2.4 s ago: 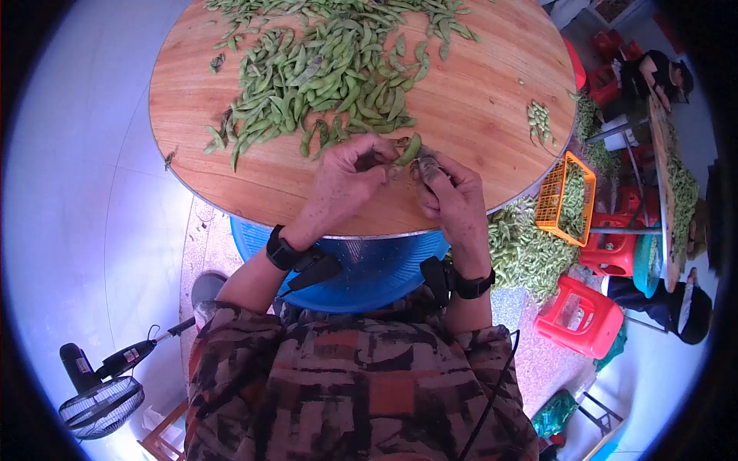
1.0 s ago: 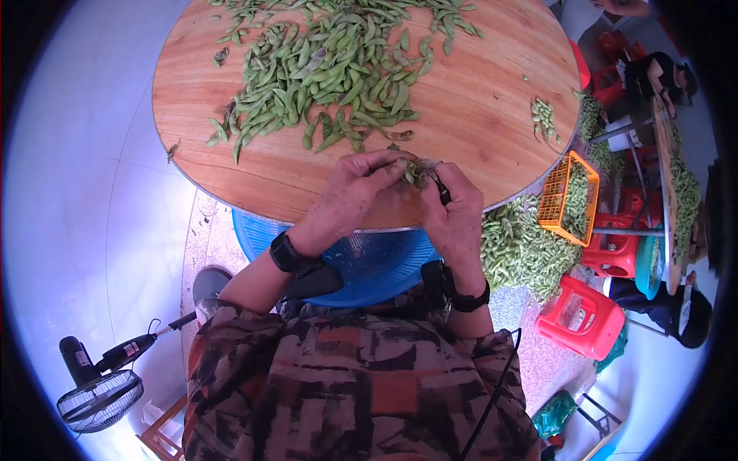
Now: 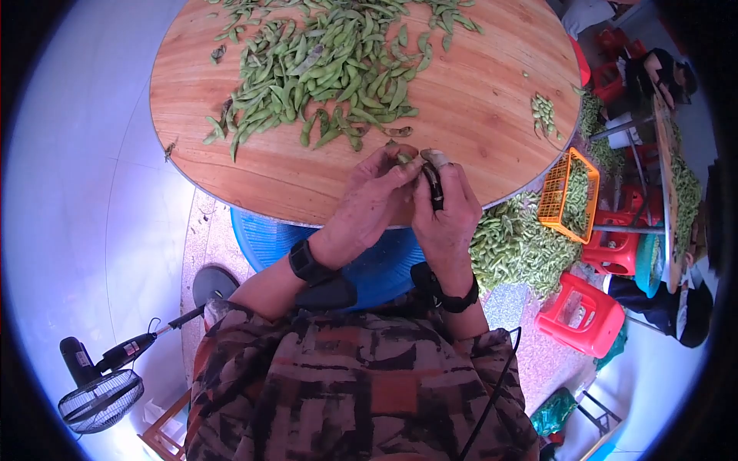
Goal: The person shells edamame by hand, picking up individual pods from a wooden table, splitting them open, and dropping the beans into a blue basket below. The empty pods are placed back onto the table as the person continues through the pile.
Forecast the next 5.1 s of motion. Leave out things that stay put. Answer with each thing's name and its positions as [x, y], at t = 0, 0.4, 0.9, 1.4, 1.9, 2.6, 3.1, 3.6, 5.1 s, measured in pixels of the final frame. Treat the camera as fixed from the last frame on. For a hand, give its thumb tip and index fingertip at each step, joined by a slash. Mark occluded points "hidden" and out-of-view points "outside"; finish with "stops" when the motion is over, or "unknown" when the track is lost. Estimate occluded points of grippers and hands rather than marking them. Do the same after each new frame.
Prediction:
small black hand tool: [434, 187] [436, 179] [439, 181] [450, 175] [441, 181] [465, 176] [429, 194] [441, 181] [523, 223]
green edamame pod: [406, 159] [400, 167] [398, 168] [423, 161] [404, 162] [414, 167] [400, 175] [406, 173] hidden
left hand: [400, 158]/[411, 146] [396, 174]/[402, 165] [394, 177]/[393, 169] [401, 196]/[408, 185] [400, 186]/[407, 173] [390, 196]/[407, 197] [391, 185]/[401, 174] [387, 194]/[404, 181] [352, 210]/[363, 197]
right hand: [421, 175]/[432, 153] [422, 172]/[425, 152] [421, 176]/[414, 162] [435, 172]/[433, 149] [422, 179]/[421, 151] [441, 178]/[436, 151] [416, 190]/[416, 164] [419, 174]/[418, 166] [503, 227]/[504, 215]

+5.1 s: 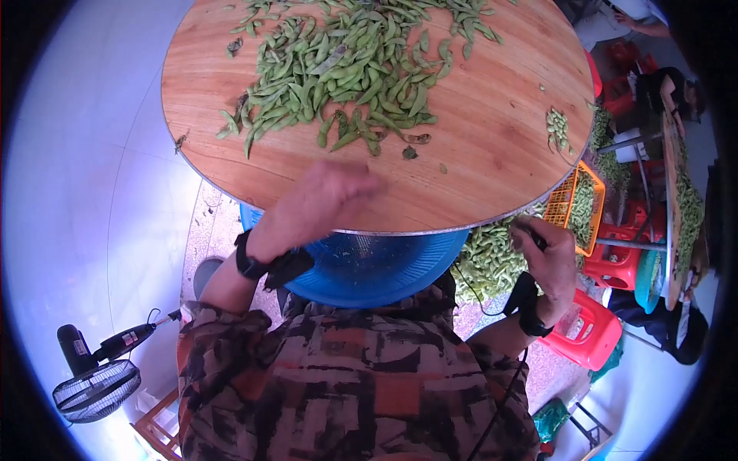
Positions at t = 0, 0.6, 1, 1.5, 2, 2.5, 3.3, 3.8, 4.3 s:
small black hand tool: [534, 236] [457, 175] [452, 173] [452, 180] [447, 180] [441, 175] [447, 171] [446, 183] [448, 182]
green edamame pod: [372, 145] [404, 147] [417, 157] [417, 162] [414, 166] [411, 151] [421, 154] [424, 152] [420, 158]
left hand: [368, 215]/[380, 203] [392, 146]/[401, 139] [405, 164]/[406, 161] [400, 166]/[405, 164] [407, 165]/[405, 172] [404, 162]/[411, 155] [407, 159]/[408, 152] [408, 167]/[416, 159] [413, 180]/[425, 165]
right hand: [514, 239]/[516, 228] [436, 165]/[427, 150] [430, 166]/[419, 152] [432, 173]/[419, 162] [429, 174]/[416, 164] [419, 167]/[424, 148] [427, 169]/[427, 150] [436, 174]/[442, 149] [428, 179]/[428, 154]

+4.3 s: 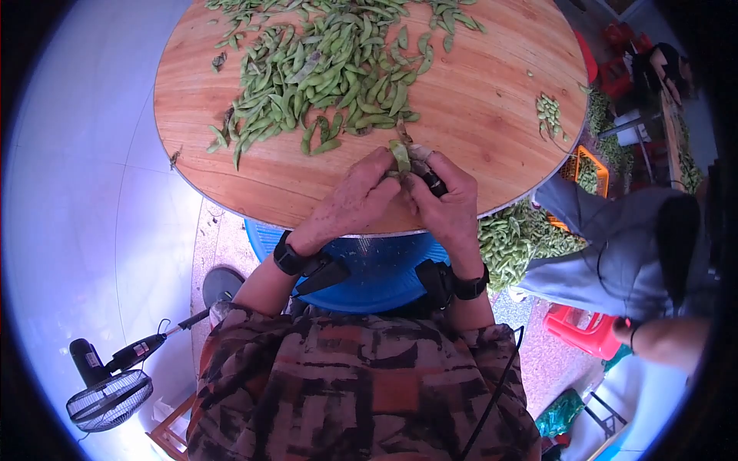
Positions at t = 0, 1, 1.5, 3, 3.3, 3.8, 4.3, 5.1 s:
small black hand tool: [430, 180] [489, 177] [546, 219] [431, 165] [421, 165] [405, 158] [426, 179] [432, 182]
green edamame pod: [400, 158] [455, 162] hidden hidden hidden hidden hidden hidden
green edamame pod: hidden hidden hidden [400, 149] [395, 161] [377, 150] [400, 163] [402, 186]
left hand: [394, 180]/[406, 165] [378, 190]/[403, 181] [347, 150]/[360, 137] [382, 158]/[382, 151] [375, 159]/[377, 165] [358, 162]/[364, 145] [384, 170]/[382, 177] [400, 188]/[401, 205]
right hand: [410, 179]/[408, 153] [465, 171]/[462, 150] [527, 214]/[522, 204] [413, 162]/[398, 146] [413, 165]/[394, 151] [391, 158]/[379, 141] [408, 175]/[398, 173] [408, 181]/[406, 159]

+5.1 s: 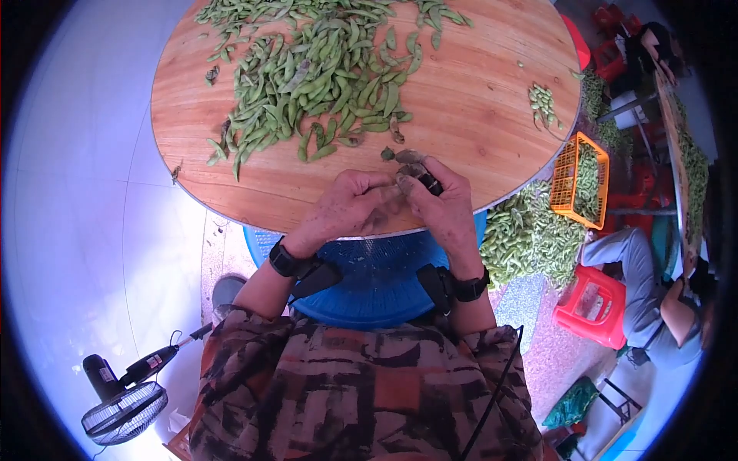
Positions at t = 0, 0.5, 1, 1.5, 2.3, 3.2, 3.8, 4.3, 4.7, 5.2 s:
small black hand tool: [428, 181] [429, 178] [428, 177] [455, 168] [474, 191] [430, 199] [419, 214] [426, 201] [432, 189] [429, 201]
green edamame pod: [399, 187] [395, 191] [397, 183] [418, 179] hidden hidden hidden hidden hidden hidden
brown-spotted edamame pod: [349, 141] [349, 141] [349, 141] [349, 141] [355, 136] [393, 185] [389, 195] [403, 180] stops
left hand: [397, 188]/[399, 205] [391, 188]/[398, 197] [384, 179]/[398, 174] [380, 191]/[399, 181] [345, 147]/[350, 134] [386, 198]/[382, 193] [376, 192]/[394, 179] [395, 180]/[395, 176] [389, 176]/[395, 170] [392, 185]/[395, 177]
right hand: [403, 181]/[400, 159] [404, 180]/[397, 160] [405, 172]/[404, 148] [435, 160]/[432, 140] [461, 178]/[453, 161] [410, 198]/[397, 177] [405, 201]/[396, 182] [416, 192]/[411, 174] [412, 187]/[406, 172] [413, 189]/[412, 161]

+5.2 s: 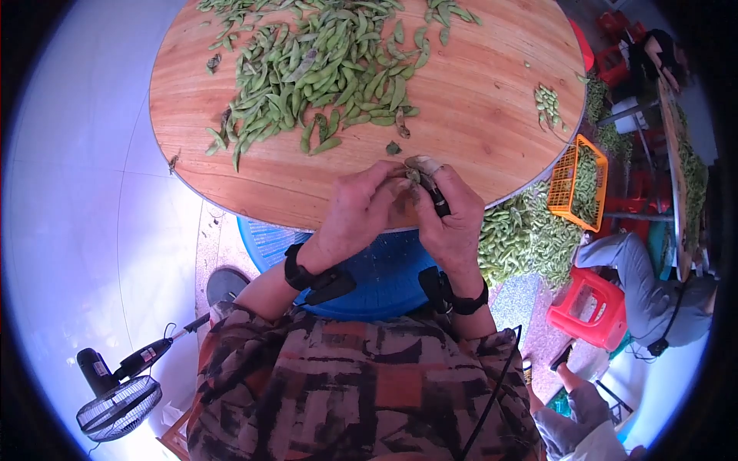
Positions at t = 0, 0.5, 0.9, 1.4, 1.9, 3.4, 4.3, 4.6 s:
small black hand tool: [436, 197] [513, 186] [549, 206] [526, 190] [465, 179] [428, 207] [419, 211] [453, 192]
brown-spotted edamame pod: [413, 176] [489, 167] hidden hidden hidden hidden hidden hidden
green edamame pod: [356, 120] [356, 120] [356, 120] [356, 120] [358, 119] [400, 191] [398, 187] [418, 185]
small shelled edamame bean: hidden [399, 169] [411, 174] [503, 115] [510, 103] stops
left hand: [399, 180]/[401, 172] [381, 168]/[405, 159] [397, 173]/[417, 161] [492, 117]/[500, 95] [354, 124]/[360, 112] [397, 196]/[398, 196] [389, 201]/[397, 181] [378, 189]/[399, 181]
right hand: [420, 185]/[420, 156] [495, 173]/[496, 154] [546, 202]/[553, 192] [522, 175]/[524, 155] [453, 166]/[450, 145] [415, 199]/[408, 183] [407, 196]/[404, 177] [430, 185]/[424, 176]

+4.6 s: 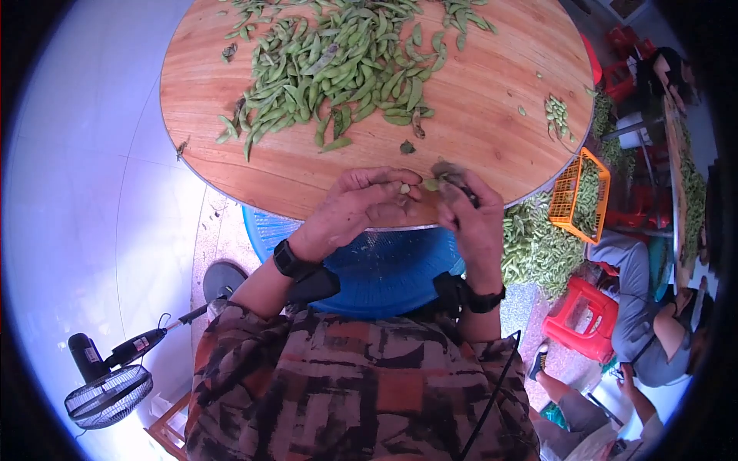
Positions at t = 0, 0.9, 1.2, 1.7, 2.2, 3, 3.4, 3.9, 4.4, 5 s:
small black hand tool: [466, 192] [454, 200] [444, 193] [449, 198] [453, 199] [456, 230] [446, 212] [539, 214] [456, 199] [452, 198]
green edamame pod: [337, 144] [346, 141] [404, 177] [408, 180] [411, 186] [414, 210] [416, 222] hidden hidden hidden
green edamame pod: [321, 133] [321, 133] [321, 133] [321, 133] [321, 133] [321, 133] [321, 133] [316, 123] [423, 180] [424, 187]
left hand: [393, 185]/[413, 179] [332, 154]/[336, 138] [394, 184]/[394, 181] [405, 188]/[404, 182] [404, 187]/[401, 185] [352, 267]/[349, 263] [389, 242]/[404, 216] [314, 132]/[313, 122] [405, 185]/[408, 186] [407, 182]/[414, 187]
right hand: [444, 185]/[438, 175] [441, 190]/[438, 169] [422, 184]/[412, 170] [430, 193]/[419, 172] [431, 197]/[417, 181] [440, 225]/[429, 204] [426, 214]/[424, 190] [536, 203]/[538, 188] [435, 190]/[423, 180] [437, 190]/[424, 185]

